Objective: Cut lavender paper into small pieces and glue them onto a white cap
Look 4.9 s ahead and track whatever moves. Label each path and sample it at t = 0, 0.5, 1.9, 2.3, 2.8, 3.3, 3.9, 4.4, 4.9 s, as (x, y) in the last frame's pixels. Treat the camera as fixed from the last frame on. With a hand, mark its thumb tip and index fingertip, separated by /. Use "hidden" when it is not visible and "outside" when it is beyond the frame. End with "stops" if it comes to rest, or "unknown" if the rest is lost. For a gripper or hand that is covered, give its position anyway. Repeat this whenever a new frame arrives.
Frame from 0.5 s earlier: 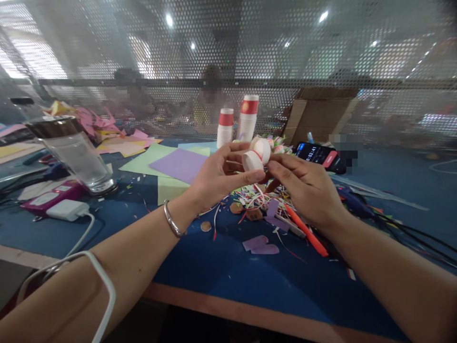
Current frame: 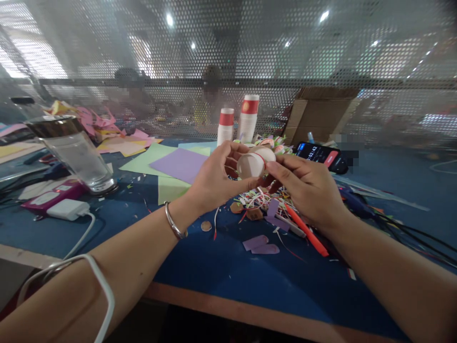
white two-part paper cap: (256, 163) (260, 156) (260, 168) (261, 169) (258, 170) (238, 167) (238, 171) (244, 177) (248, 175)
small dark-handled scissors: hidden hidden hidden hidden (336, 251) (336, 251) (336, 251) (340, 254) (285, 173)
left hand: (264, 181)/(249, 156) (253, 178)/(246, 154) (266, 169)/(278, 157) (263, 165)/(275, 157) (254, 157)/(269, 164) (239, 172)/(241, 157) (243, 170)/(233, 166) (252, 177)/(240, 172) (254, 170)/(248, 170)
right hand: (265, 165)/(261, 176) (286, 151)/(274, 155) (272, 168)/(264, 158) (270, 165)/(265, 161) (265, 163)/(266, 171) (270, 166)/(271, 171) (321, 233)/(335, 246) (331, 238)/(329, 239) (291, 182)/(289, 176)

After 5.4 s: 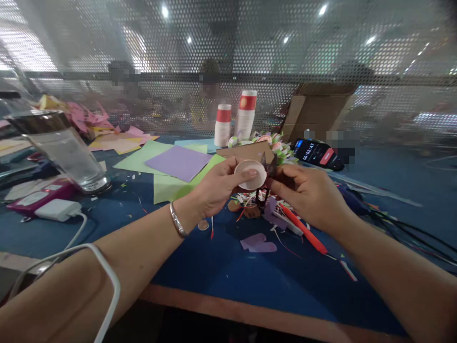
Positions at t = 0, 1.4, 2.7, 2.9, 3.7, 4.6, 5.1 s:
white two-part paper cap: (251, 174) (241, 169) (242, 169) (241, 166) (241, 164) (241, 170) (245, 173)
small dark-handled scissors: (273, 173) (279, 172) (280, 177) (279, 177) (276, 177) (282, 174) (283, 176)
left hand: (264, 170)/(252, 170) (249, 171)/(237, 165) (251, 175)/(247, 170) (247, 172)/(247, 162) (251, 172)/(246, 163) (245, 178)/(243, 169) (251, 182)/(249, 175)
right hand: (268, 182)/(271, 190) (274, 176)/(280, 186) (271, 180)/(292, 200) (272, 179)/(295, 200) (269, 179)/(292, 201) (276, 179)/(302, 198) (275, 180)/(304, 200)

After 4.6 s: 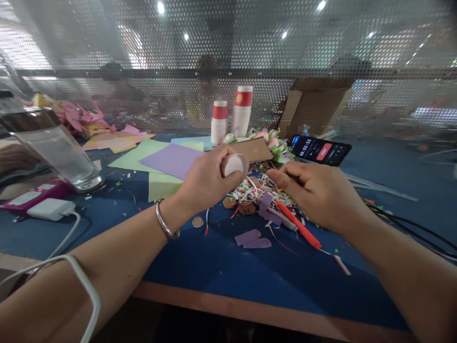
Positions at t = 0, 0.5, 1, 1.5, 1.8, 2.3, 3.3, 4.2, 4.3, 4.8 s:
white two-part paper cap: (235, 166) (238, 169) (236, 172) (243, 175) (251, 182) (251, 190) (251, 176) (252, 180) stops
small dark-handled scissors: (273, 169) (273, 171) (275, 171) (284, 161) (284, 170) (285, 169) (274, 168) (274, 174) stops
left hand: (238, 174)/(237, 166) (244, 178)/(242, 171) (248, 174)/(245, 171) (257, 176)/(245, 171) (266, 185)/(254, 177) (267, 196)/(258, 187) (262, 175)/(239, 171) (264, 182)/(239, 176) stops
right hand: (268, 174)/(295, 193) (267, 176)/(297, 195) (267, 175)/(299, 195) (275, 168)/(290, 186) (259, 180)/(272, 188) (267, 190)/(277, 197) (267, 172)/(275, 188) (269, 180)/(277, 191) stops

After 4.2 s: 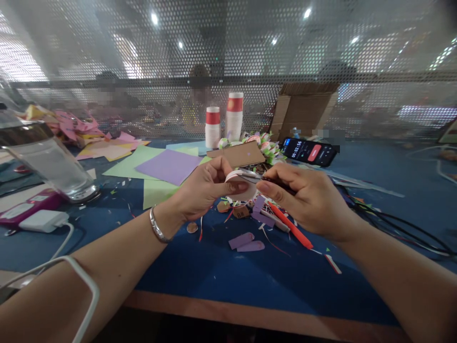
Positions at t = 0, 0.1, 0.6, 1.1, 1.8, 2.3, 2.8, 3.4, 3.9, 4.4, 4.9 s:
white two-part paper cap: (241, 185) (241, 185) (242, 186) (239, 187) (227, 171) (228, 170) (228, 171) (229, 173) (230, 170) (234, 179) (236, 181)
small dark-handled scissors: (262, 178) (262, 178) (265, 180) (260, 178) (265, 171) (263, 174) (265, 173) (268, 174) (271, 170) (268, 173) (266, 174)
left hand: (252, 187)/(229, 181) (251, 186)/(228, 181) (252, 189)/(229, 182) (250, 188)/(228, 180) (236, 171)/(223, 164) (237, 175)/(228, 171) (236, 174)/(226, 169) (237, 176)/(236, 167) (237, 173)/(236, 163) (244, 179)/(225, 172) (246, 181)/(225, 175)
right hand: (257, 184)/(266, 194) (256, 185)/(266, 195) (259, 185)/(268, 194) (256, 183)/(269, 196) (257, 176)/(272, 191) (253, 178)/(274, 195) (254, 179)/(279, 196) (260, 179)/(280, 197) (263, 175)/(281, 193) (263, 177)/(274, 189) (260, 180)/(270, 191)

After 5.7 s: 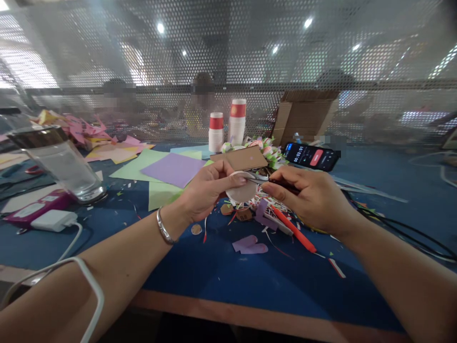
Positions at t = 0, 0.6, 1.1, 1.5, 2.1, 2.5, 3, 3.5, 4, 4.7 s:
left hand: (250, 178)/(232, 180) (255, 177)/(233, 182) (254, 179)/(232, 182) (254, 181)/(231, 181) (257, 181)/(234, 182) (255, 181)/(234, 182) (254, 184)/(232, 183) (254, 184)/(234, 183) (255, 186)/(232, 184) (254, 189)/(233, 186)

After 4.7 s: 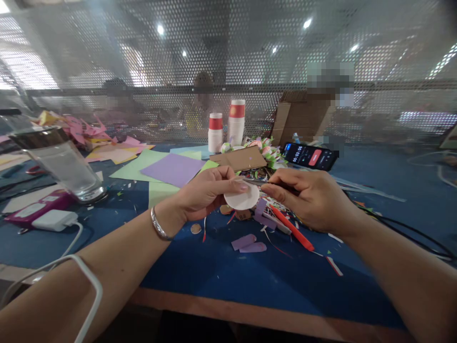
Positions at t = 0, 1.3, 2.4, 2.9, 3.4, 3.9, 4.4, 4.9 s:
white two-part paper cap: (241, 195) (236, 192) (243, 206) (240, 189) (242, 192) (242, 187) (243, 191) (228, 172)
small dark-handled scissors: (266, 183) (274, 177) (260, 190) (281, 166) (265, 179) (268, 184) (266, 181) (265, 176)
left hand: (252, 188)/(231, 185) (247, 189)/(235, 184) (261, 198)/(251, 195) (249, 175)/(239, 176) (248, 179)/(240, 177) (259, 189)/(255, 184) (256, 199)/(252, 185) (234, 180)/(237, 166)
right hand: (261, 188)/(272, 199) (262, 184)/(273, 192) (256, 199)/(258, 203) (269, 174)/(271, 179) (251, 188)/(255, 192) (255, 192)/(257, 197) (256, 189)/(260, 193) (254, 180)/(262, 192)

